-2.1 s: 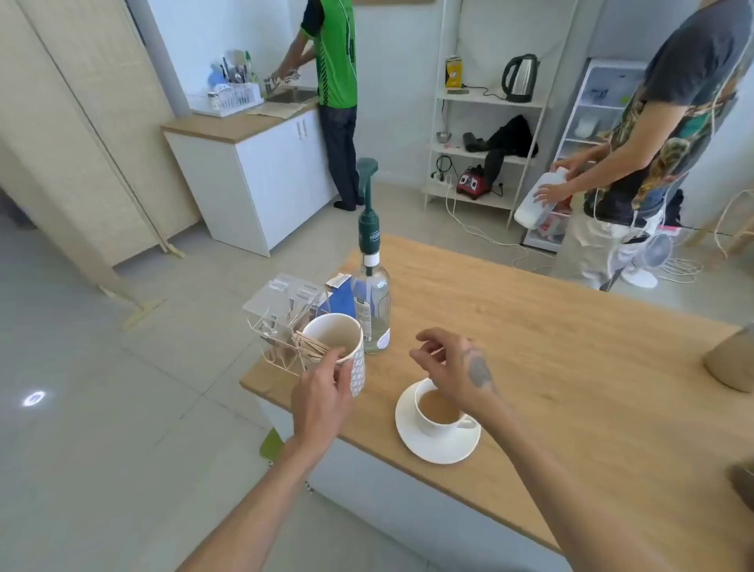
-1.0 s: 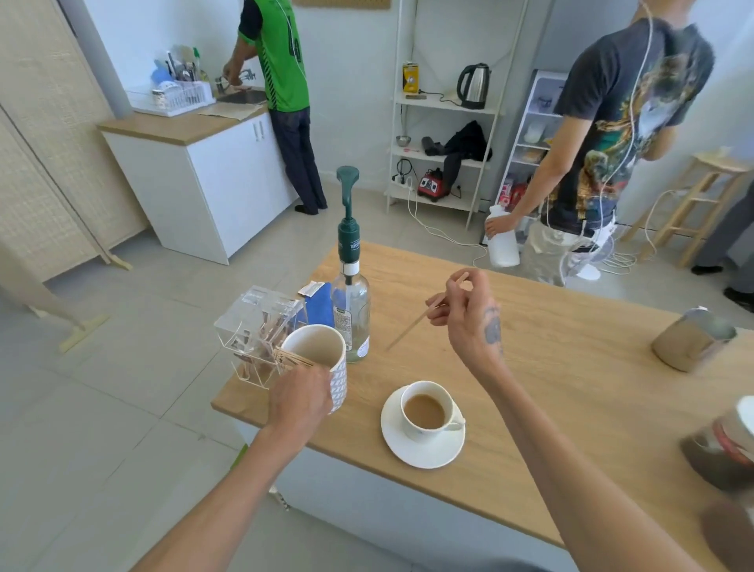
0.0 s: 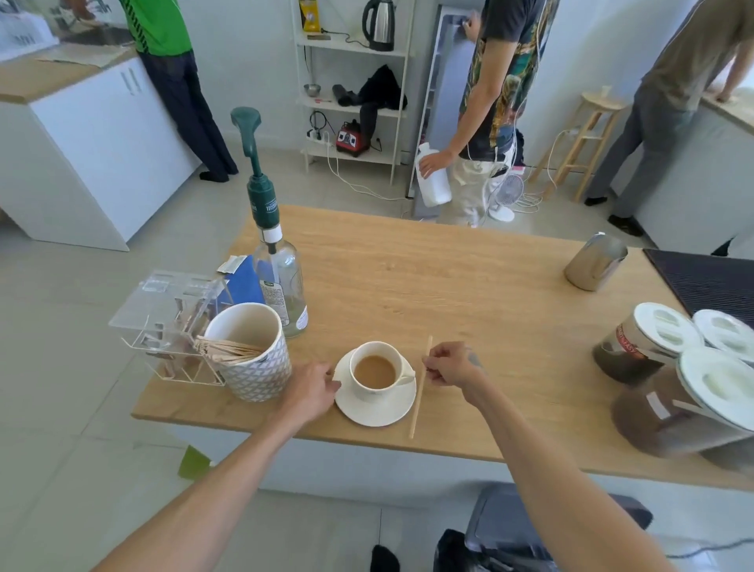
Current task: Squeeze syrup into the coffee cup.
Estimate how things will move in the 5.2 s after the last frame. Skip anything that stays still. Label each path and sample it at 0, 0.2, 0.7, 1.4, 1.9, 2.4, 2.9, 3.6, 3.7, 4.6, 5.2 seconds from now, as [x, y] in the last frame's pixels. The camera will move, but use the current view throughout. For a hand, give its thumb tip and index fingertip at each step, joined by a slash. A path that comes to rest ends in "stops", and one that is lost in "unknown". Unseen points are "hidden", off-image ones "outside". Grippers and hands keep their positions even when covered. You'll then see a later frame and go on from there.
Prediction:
wooden stirrer: [421, 388] [413, 386] [407, 379] [402, 381] [396, 379] stops
white coffee cup: [376, 372] [376, 372] [376, 372] [376, 372] [376, 372] [377, 371] [367, 327] [300, 225] [297, 218] [310, 192] [310, 178]
green syrup pump head: [246, 120] [246, 120] [246, 120] [246, 120] [246, 120] [246, 120] [246, 120] [246, 120] [246, 120] [265, 124] [279, 134]
left hand: [336, 378]/[331, 379] [338, 384]/[334, 378] [335, 382]/[331, 385] [334, 382]/[330, 385] [344, 389]/[336, 365] [380, 403]/[368, 356] [363, 361]/[356, 322] [212, 175]/[205, 180] [179, 108]/[182, 116] [293, 111]/[277, 137] [272, 106]/[290, 126]
right hand: [426, 361]/[430, 364] [417, 367]/[422, 368] [410, 363]/[413, 363] [404, 362]/[407, 373] [425, 363]/[422, 371] [408, 372]/[404, 384] [402, 326]/[401, 346] [343, 216]/[341, 244] [340, 209]/[339, 238] [350, 183]/[345, 211] [350, 173]/[343, 199]

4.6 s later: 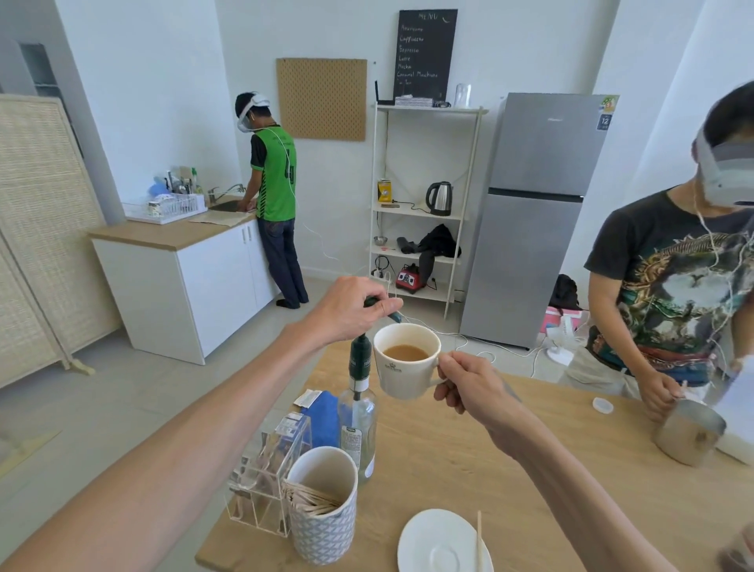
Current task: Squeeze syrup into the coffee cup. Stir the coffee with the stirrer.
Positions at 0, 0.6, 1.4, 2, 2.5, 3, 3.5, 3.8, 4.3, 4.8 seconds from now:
white coffee cup: [406, 359] [407, 347] [408, 349] [404, 354] [416, 355] [438, 396] [454, 482] [448, 516] [447, 539] [448, 542]
green syrup pump head: [377, 304] [383, 307] [385, 316] [384, 325] [386, 310] [374, 303] stops
left hand: [401, 298]/[384, 313] [381, 290]/[391, 302] [379, 297]/[392, 306] [374, 307]/[390, 317] [394, 260]/[381, 289] [383, 358]/[392, 358] [413, 460]/[435, 469] [418, 501]/[434, 506] [418, 524]/[432, 532] [422, 525]/[430, 523]
right hand: [442, 355]/[438, 380] [442, 346]/[436, 368] [444, 346]/[440, 370] [442, 354]/[438, 375] [455, 358]/[452, 376] [481, 403]/[480, 423] [495, 497]/[495, 519] [490, 534]/[482, 554] [489, 555]/outside [486, 547]/[487, 560]

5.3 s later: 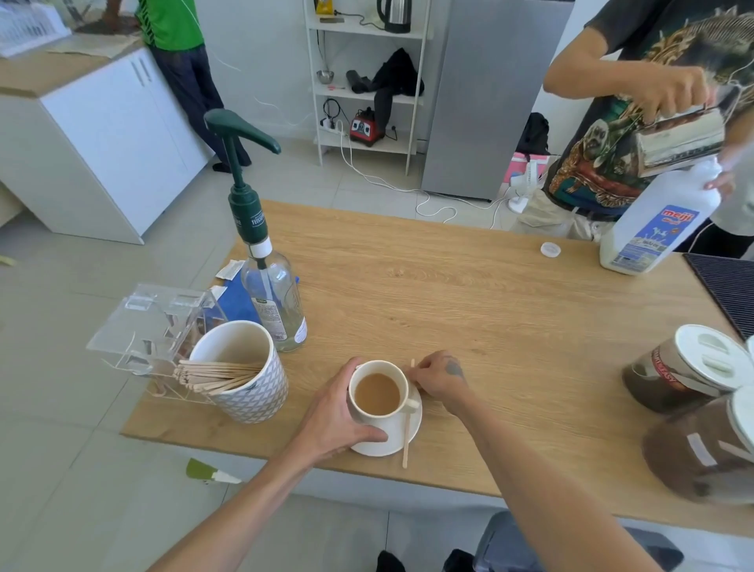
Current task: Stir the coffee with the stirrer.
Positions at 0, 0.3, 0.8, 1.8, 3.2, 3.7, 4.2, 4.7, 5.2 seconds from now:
wooden stirrer: [409, 414] [422, 403] [405, 362] [381, 377] [404, 391] [420, 390] [411, 380] [401, 383] [407, 396]
left hand: [387, 440]/[362, 360] [394, 431]/[372, 362] [397, 425]/[373, 365] stops
right hand: [401, 369]/[414, 380] [419, 360]/[426, 371] [417, 325]/[424, 335] [402, 356]/[403, 368] [421, 379]/[414, 386] [443, 375]/[436, 381] [429, 372]/[422, 378] [418, 377]/[409, 380] [429, 383]/[420, 390]

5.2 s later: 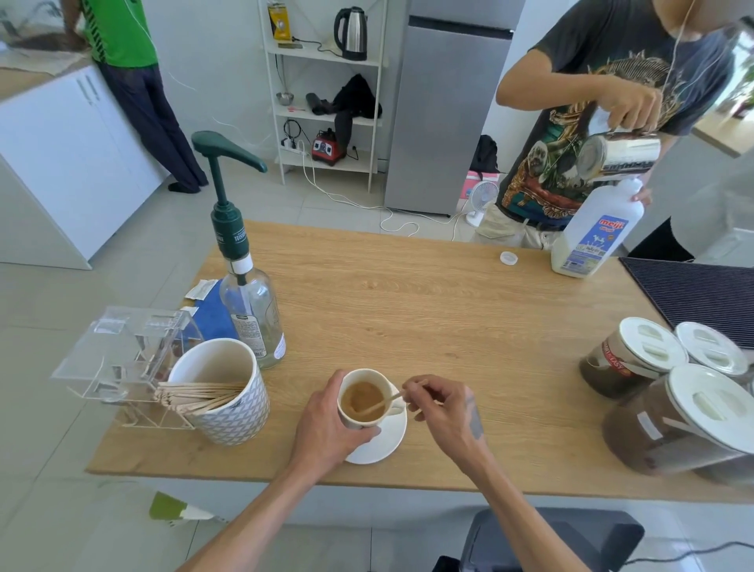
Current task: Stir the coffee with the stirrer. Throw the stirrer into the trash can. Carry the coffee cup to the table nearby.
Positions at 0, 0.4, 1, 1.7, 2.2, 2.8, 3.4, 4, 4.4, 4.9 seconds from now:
wooden stirrer: [395, 397] [395, 401] [388, 391] [401, 405] [404, 410] [403, 411] [551, 541] hidden hidden hidden
white coffee cup: [364, 399] [364, 399] [365, 399] [364, 398] [367, 396] [365, 393] [359, 389] [360, 383] [365, 392] [368, 395]
left hand: [383, 430]/[355, 376] [383, 430]/[353, 377] [383, 430]/[355, 375] [381, 430]/[352, 376] [380, 427]/[347, 373] [383, 431]/[352, 381] [381, 432]/[352, 380] [383, 426]/[354, 373] [392, 436]/[356, 381] [317, 396]/[310, 389]
right hand: [412, 386]/[404, 393] [417, 386]/[409, 392] [408, 385]/[401, 387] [431, 406]/[432, 414] [447, 421]/[442, 429] [442, 435]/[437, 439] outside outside [485, 470]/[483, 464] [406, 415]/[408, 411]

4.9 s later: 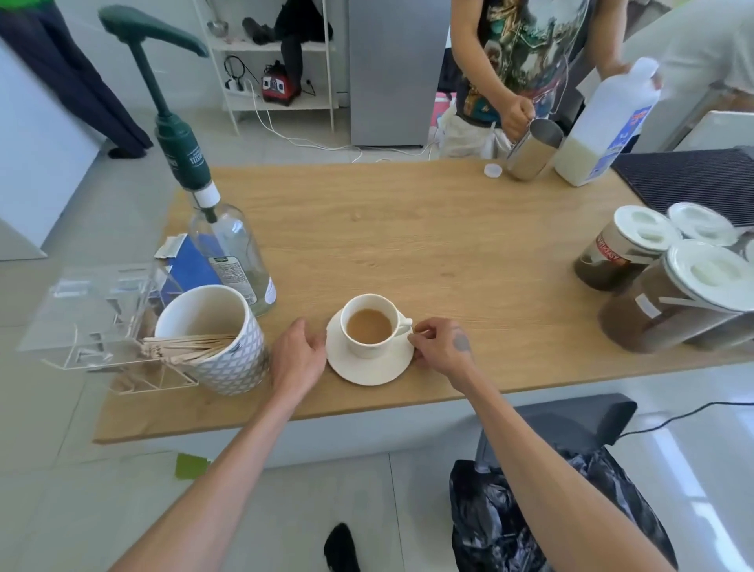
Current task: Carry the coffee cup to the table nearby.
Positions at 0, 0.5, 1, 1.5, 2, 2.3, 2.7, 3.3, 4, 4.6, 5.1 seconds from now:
white coffee cup: [369, 324] [368, 325] [390, 330] [498, 361] outside outside outside hidden hidden hidden hidden
white saucer: [370, 347] [368, 347] [390, 354] [498, 393] outside outside outside hidden hidden hidden hidden
left hand: [317, 332]/[309, 328] [333, 348]/[332, 341] [352, 353]/[348, 344] [447, 380]/[448, 368] [670, 545]/[676, 532] outside outside unknown
right hand: [410, 336]/[412, 334] [409, 349]/[411, 345] [437, 357]/[438, 352] [544, 408]/[553, 402] outside outside outside unknown

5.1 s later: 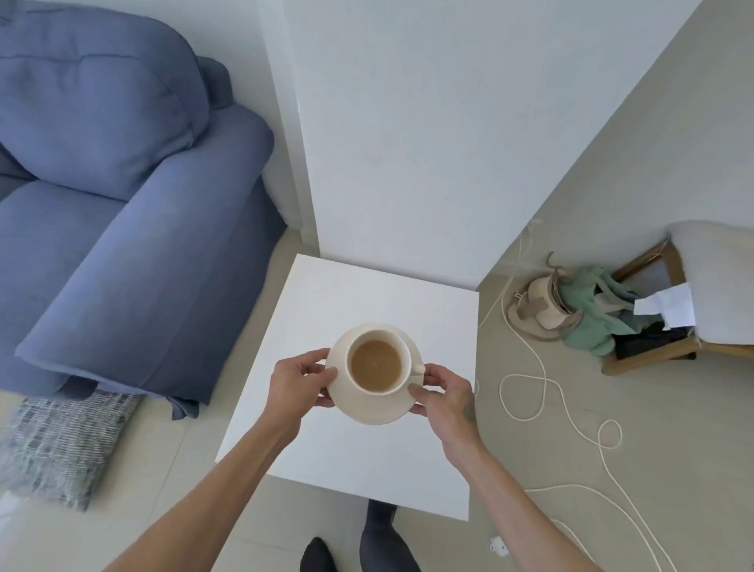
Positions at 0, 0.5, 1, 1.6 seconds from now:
white coffee cup: [378, 362] [387, 343] stops
white saucer: [375, 377] [385, 352] stops
left hand: [331, 375]/[336, 355] [355, 351]/[358, 338] [360, 344]/[364, 334] [358, 342]/[362, 334]
right hand: [415, 389]/[411, 375] [412, 361]/[411, 353] [410, 355]/[410, 348] [407, 355]/[411, 349]

